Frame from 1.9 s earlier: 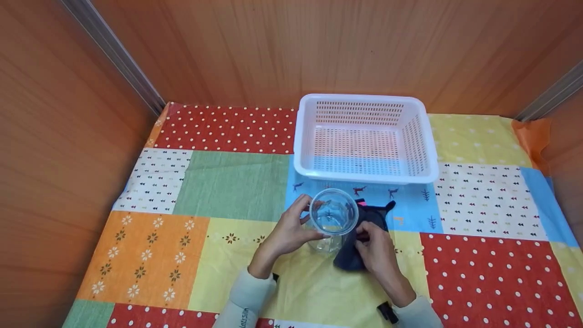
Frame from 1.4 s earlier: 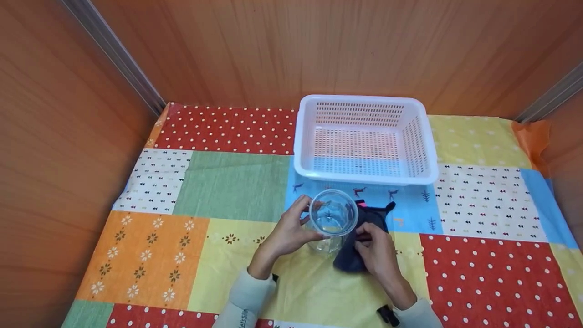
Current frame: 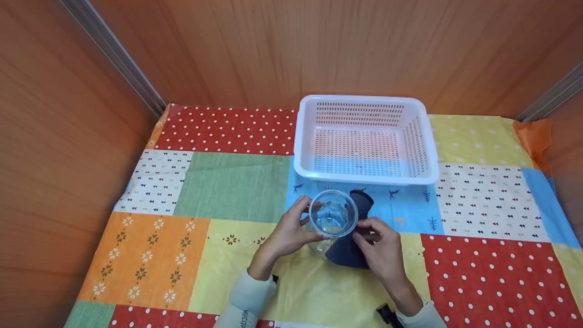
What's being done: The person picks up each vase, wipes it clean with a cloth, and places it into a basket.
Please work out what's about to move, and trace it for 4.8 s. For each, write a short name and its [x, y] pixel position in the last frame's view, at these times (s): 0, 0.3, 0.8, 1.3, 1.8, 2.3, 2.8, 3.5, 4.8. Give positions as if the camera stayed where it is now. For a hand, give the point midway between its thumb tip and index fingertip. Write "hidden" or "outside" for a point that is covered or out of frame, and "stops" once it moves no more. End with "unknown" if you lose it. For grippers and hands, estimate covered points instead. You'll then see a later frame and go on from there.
right hand: [348, 230] [348, 232] [351, 237] [351, 240] [352, 241] [351, 237] [348, 231] [348, 233] [352, 241]

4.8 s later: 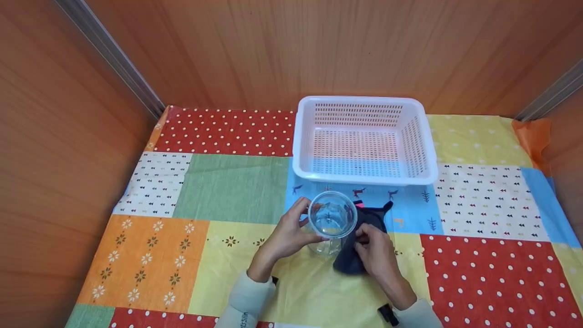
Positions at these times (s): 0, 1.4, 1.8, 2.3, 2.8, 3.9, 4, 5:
right hand: [351, 242] [348, 231] [348, 232] [350, 240] [351, 242] [348, 230] stops

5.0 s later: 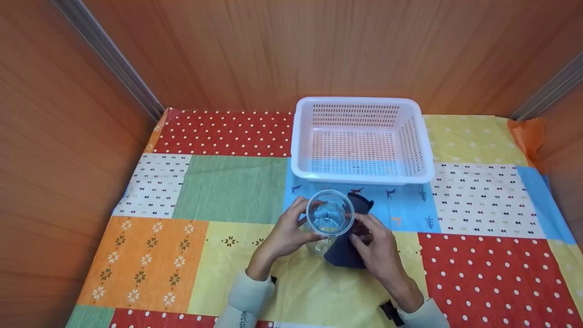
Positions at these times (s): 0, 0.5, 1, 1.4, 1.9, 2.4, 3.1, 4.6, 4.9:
right hand: [345, 226] [348, 229] [350, 233] [352, 232] [355, 234] [350, 234] [351, 232] stops

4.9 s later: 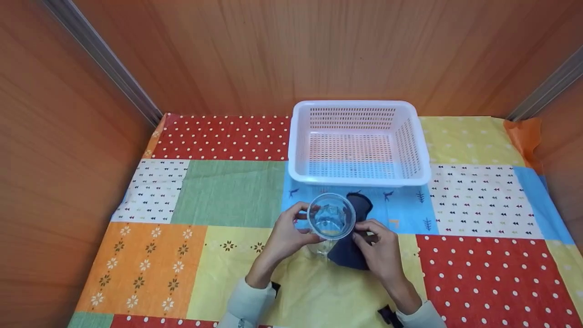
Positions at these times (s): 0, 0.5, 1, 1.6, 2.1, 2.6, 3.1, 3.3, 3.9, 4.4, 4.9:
right hand: [347, 231] [347, 230] [346, 233] [350, 241] [351, 244] [350, 238] [346, 227] [348, 226] [351, 235] stops

